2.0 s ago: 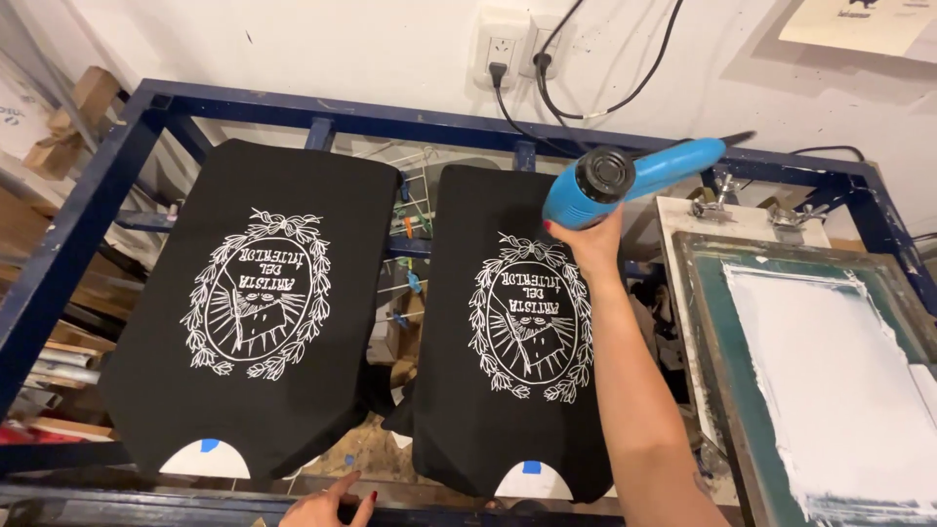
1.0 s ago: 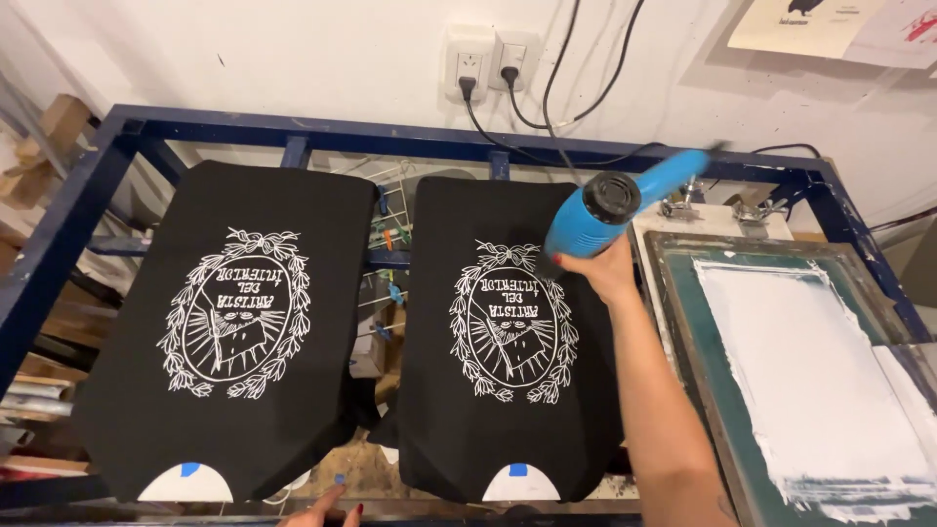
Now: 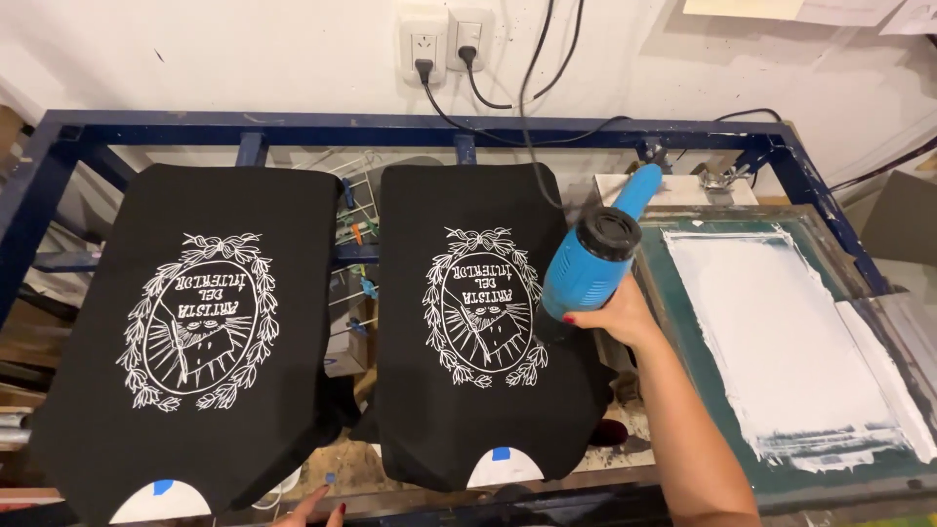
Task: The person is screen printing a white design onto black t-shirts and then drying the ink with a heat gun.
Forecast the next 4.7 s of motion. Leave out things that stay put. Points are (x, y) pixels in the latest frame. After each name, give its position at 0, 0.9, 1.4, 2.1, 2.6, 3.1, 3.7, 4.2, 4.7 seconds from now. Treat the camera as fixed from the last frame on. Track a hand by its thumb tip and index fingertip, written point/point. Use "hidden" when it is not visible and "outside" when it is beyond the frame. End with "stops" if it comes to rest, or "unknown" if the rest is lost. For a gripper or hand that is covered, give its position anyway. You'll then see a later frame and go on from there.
blue heat gun: (597, 253) (584, 227) (589, 204) (526, 190) (482, 205) (507, 224) (542, 251) (578, 274) (628, 284)
right hand: (565, 311)/(575, 265) (536, 288)/(559, 233) (537, 265)/(570, 212) (481, 247)/(512, 193) (455, 268)/(469, 215) (467, 287)/(477, 232) (505, 311)/(515, 259) (541, 337)/(547, 284) (583, 344)/(597, 292)

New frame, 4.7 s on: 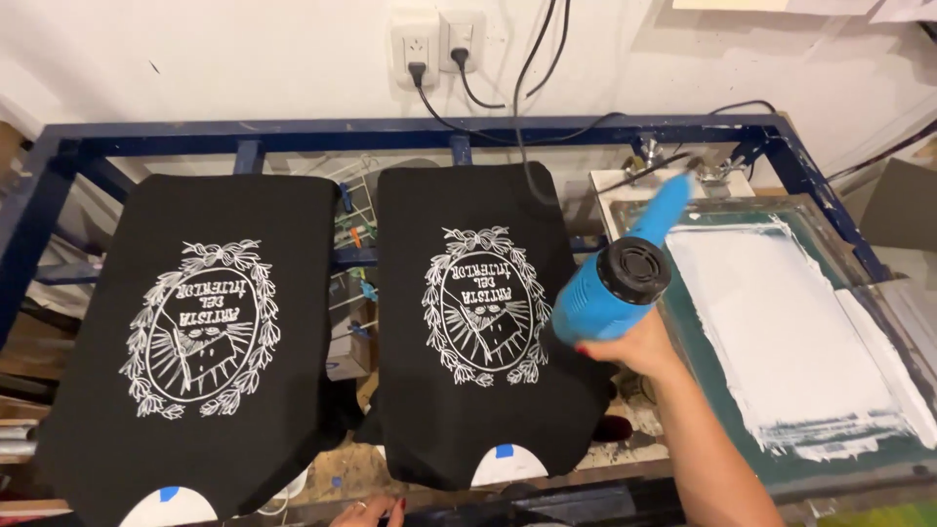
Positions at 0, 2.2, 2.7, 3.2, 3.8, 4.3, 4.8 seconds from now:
blue heat gun: (621, 283) (504, 176) (532, 206) (549, 263) (611, 292) (579, 224) (652, 206)
left hand: (398, 503)/(396, 507) (412, 508)/(402, 500) (416, 503)/(405, 499) (417, 504)/(406, 502) (394, 493)/(398, 490) (443, 427)/(433, 394) (489, 322)/(463, 287)
right hand: (577, 344)/(590, 292) (465, 235)/(495, 177) (494, 256)/(533, 195) (507, 325)/(520, 274) (569, 357)/(579, 300) (541, 299)/(578, 205) (587, 288)/(594, 222)

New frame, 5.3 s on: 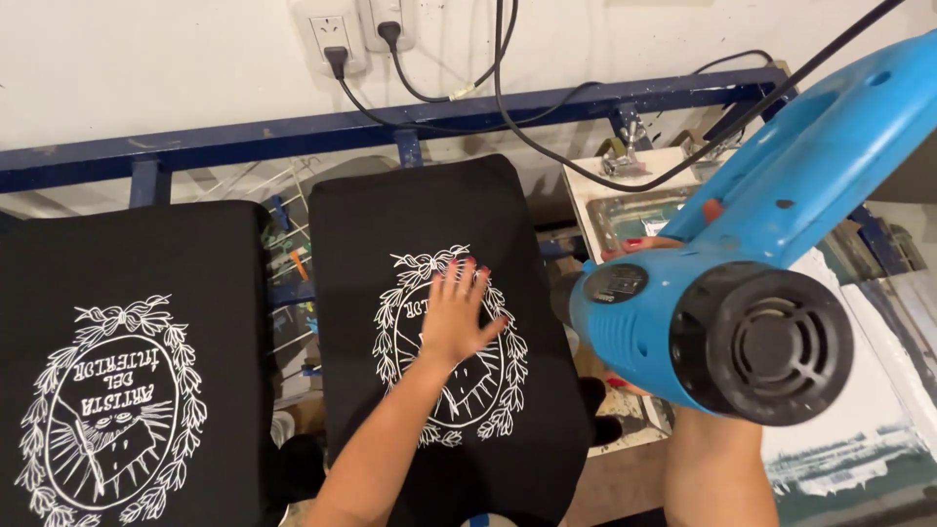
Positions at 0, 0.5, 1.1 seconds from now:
blue heat gun: (732, 293) (707, 329) (205, 327)
left hand: (510, 320)/(485, 272) (501, 440)/(498, 391) outside/(196, 486)
right hand: (571, 363)/(584, 288) (571, 439)/(583, 355) (245, 451)/(254, 265)

